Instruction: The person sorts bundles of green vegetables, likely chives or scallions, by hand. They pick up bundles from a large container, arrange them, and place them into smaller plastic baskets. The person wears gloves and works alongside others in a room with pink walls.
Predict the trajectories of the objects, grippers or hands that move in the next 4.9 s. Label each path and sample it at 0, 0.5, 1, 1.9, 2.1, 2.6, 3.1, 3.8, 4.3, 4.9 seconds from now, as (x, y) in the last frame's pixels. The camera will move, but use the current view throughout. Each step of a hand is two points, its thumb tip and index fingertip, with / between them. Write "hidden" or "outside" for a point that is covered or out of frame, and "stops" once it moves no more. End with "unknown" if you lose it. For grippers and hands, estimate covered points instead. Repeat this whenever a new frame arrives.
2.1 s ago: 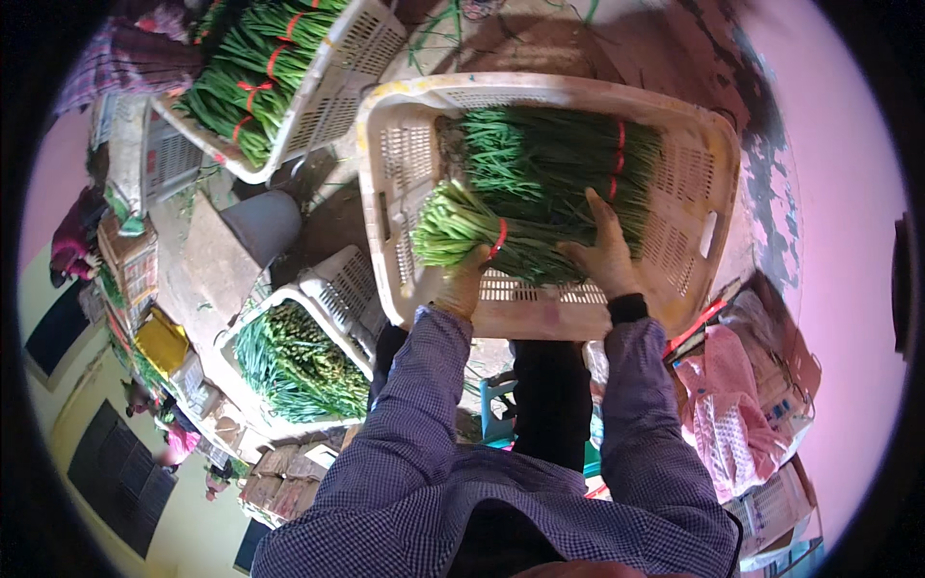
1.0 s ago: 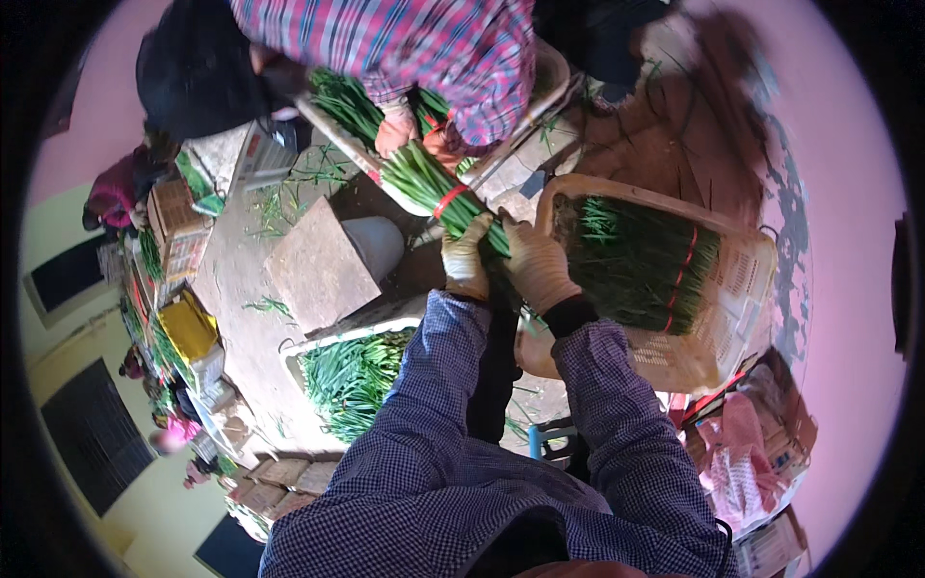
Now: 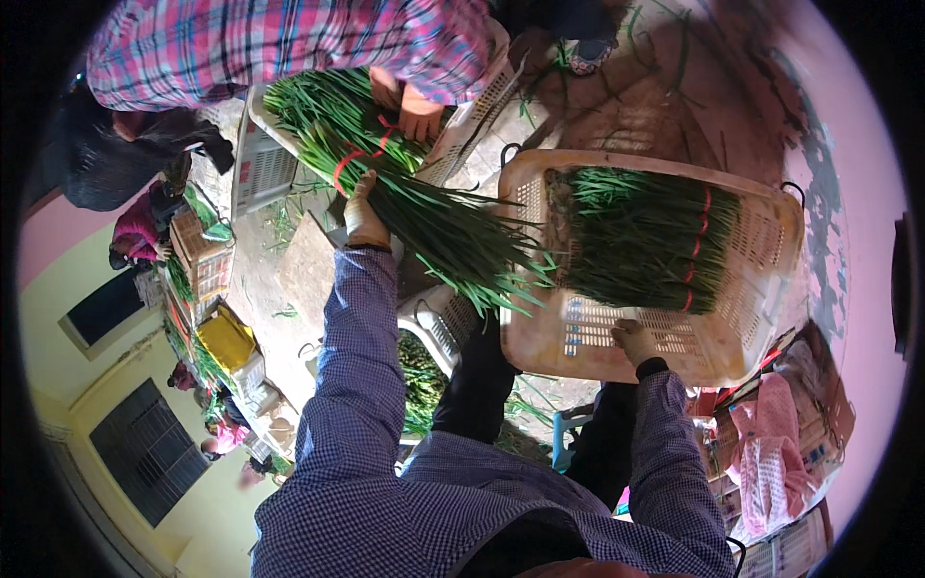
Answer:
chive bundle with red tie: (419, 220) (403, 176) (405, 166) stops
pair of red-tied chive bundles: (647, 207) (647, 207) (647, 207) (649, 212) (656, 215) (657, 280) (645, 352) (563, 352) (498, 342) (446, 320)
left hand: (367, 173)/(372, 171) (379, 118)/(387, 125) (451, 250)/(463, 230) (589, 300)/(589, 288) (632, 248)/(634, 229) (657, 208)/(664, 236) (626, 286)/(645, 297) (524, 275)/(526, 248) (433, 288)/(492, 262) (384, 301)/(447, 269)
right hand: (613, 331)/(617, 323) (627, 331)/(627, 321) (687, 248)/(692, 231) (637, 201)/(633, 193) (641, 221)/(637, 214) (634, 330)/(634, 320) (583, 425)/(586, 413) (502, 528)/(469, 505) (523, 317)/(545, 263) (464, 282)/(474, 241)

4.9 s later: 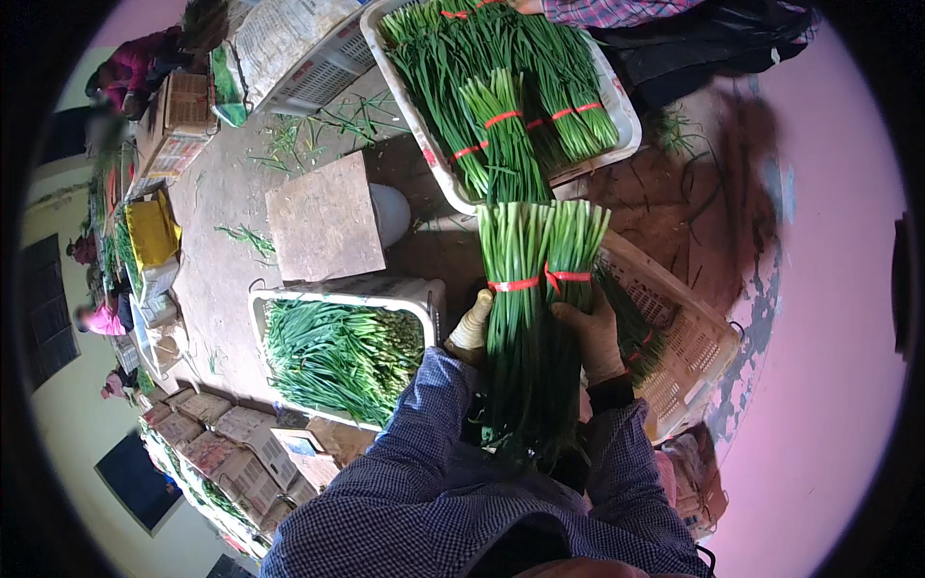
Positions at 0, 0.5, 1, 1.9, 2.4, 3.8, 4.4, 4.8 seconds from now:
pair of red-tied chive bundles: (532, 332) (542, 333) (546, 308) (501, 166) (493, 190) stops
chive bundle with red tie: hidden hidden hidden hidden (634, 306) (642, 325) (624, 320) (615, 327)
left hand: (483, 295)/(523, 287) (510, 307)/(535, 290) (525, 291)/(529, 265) (482, 199)/(462, 174) (540, 366)/(541, 349) (629, 346)/(655, 314) (617, 328)/(617, 306) (606, 340)/(607, 308)
right hand: (557, 309)/(567, 280) (558, 304)/(569, 279) (559, 279)/(569, 254) (562, 189)/(571, 174) (611, 399)/(615, 398) (646, 337)/(647, 326) (656, 353)/(664, 339) (633, 361)/(639, 350)

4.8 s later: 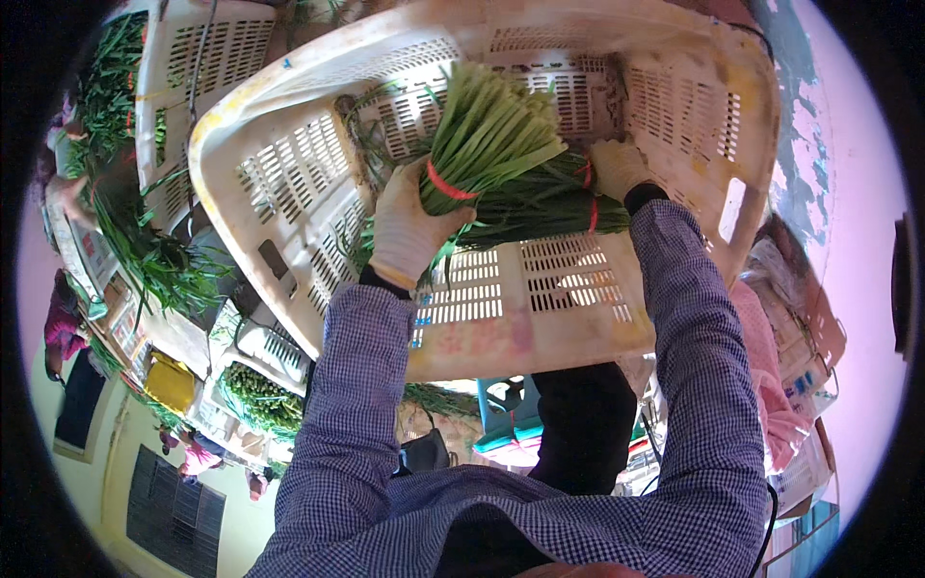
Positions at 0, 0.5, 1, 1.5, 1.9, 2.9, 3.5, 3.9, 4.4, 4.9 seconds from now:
chive bundle with red tie: (438, 195) (321, 361) (138, 307) (166, 222) (54, 351) (54, 351) hidden hidden hidden hidden
chive bundle with red tie: (538, 181) (578, 186) (576, 213) (472, 268) (404, 232) (350, 202) (364, 217) (320, 260) (232, 231) (239, 196)
left hand: (470, 214)/(433, 161) (391, 385)/(337, 278) (119, 282)/(120, 272) (132, 191)/(122, 200) (89, 379)/(60, 357) (231, 328)/(221, 314) (159, 290)/(127, 268) (243, 415)/(151, 268) (85, 367)/(92, 296) (79, 352)/(95, 258)
right hand: (602, 186)/(603, 163) (600, 266)/(596, 247) (622, 352)/(621, 314) (493, 509)/(544, 431) (339, 440)/(336, 360) (274, 323)/(266, 276) (279, 350)/(257, 308) (133, 375)/(130, 344) (119, 359)/(80, 239) (142, 335)/(128, 264)

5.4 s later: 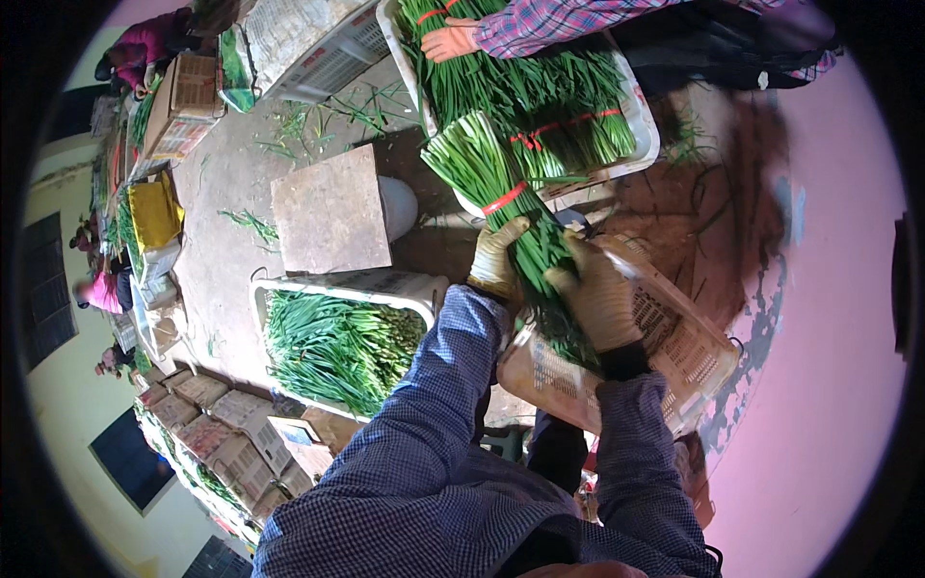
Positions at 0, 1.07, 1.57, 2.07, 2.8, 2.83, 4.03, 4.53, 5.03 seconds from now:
chive bundle with red tie: (526, 238) (512, 226) (495, 220) (507, 234) (529, 238) (532, 239) (546, 264) (553, 132) (495, 89)
left hand: (527, 224)/(530, 204) (495, 209)/(503, 197) (483, 200)/(478, 183) (508, 229)/(503, 209) (533, 249)/(532, 231) (533, 251)/(532, 233) (494, 261)/(515, 220) (433, 209)/(434, 197) (455, 176)/(462, 170)
right hand: (556, 273)/(578, 230) (588, 201)/(591, 165) (557, 289)/(559, 284) (539, 250)/(569, 187) (523, 301)/(565, 256) (527, 305)/(563, 261) (593, 281)/(593, 238) (562, 191)/(574, 162) (490, 118)/(529, 97)

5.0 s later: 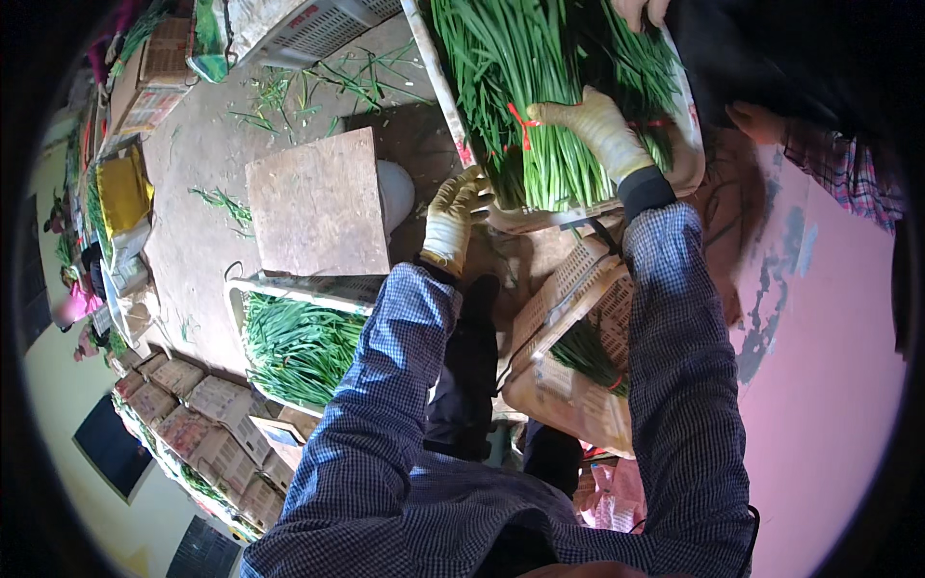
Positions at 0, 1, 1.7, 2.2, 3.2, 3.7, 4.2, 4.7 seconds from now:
chive bundle with red tie: (538, 79) (530, 104) (493, 86) stops
chive bundle with red tie: (587, 354) hidden (571, 348) (590, 340) (608, 331) (644, 351) (617, 355) (594, 317)
left hand: (476, 180)/(481, 171) (516, 160)/(503, 117) (515, 325)/(516, 305) (559, 406)/(559, 394) (618, 384)/(618, 357) (555, 356)/(549, 356) (635, 381)/(630, 340) (612, 339)/(609, 311)
right hand: (529, 117)/(569, 92) (540, 176)/(567, 145) (594, 364)/(600, 352) (607, 376)/(613, 361) (608, 400)/(626, 369) (646, 407)/(640, 373) (601, 427)/(633, 382) (645, 377)/(651, 346)

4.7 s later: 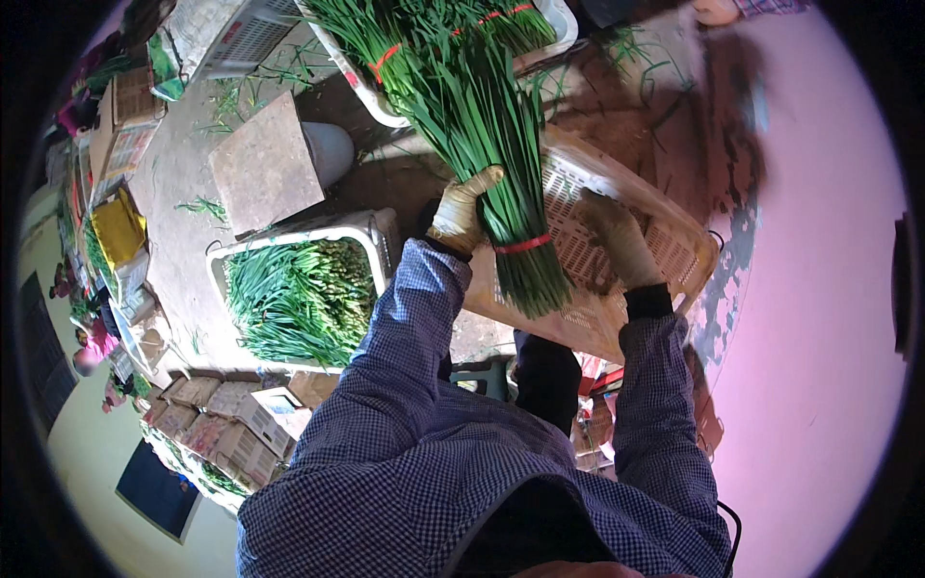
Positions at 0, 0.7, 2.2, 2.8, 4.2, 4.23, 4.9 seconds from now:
chive bundle with red tie: (494, 173) (479, 109) outside (441, 20) (418, 11) (420, 13) (421, 18)
left hand: (498, 173)/(498, 157) (438, 98)/(436, 88) (381, 80)/(346, 67) (413, 42)/(366, 19) outside outside (388, 3)/outside
right hand: (576, 226)/(576, 196) (479, 142)/(477, 133) outside (438, 50)/(475, 20) (393, 66)/(416, 24) (394, 67)/(416, 27) (400, 75)/(417, 41)

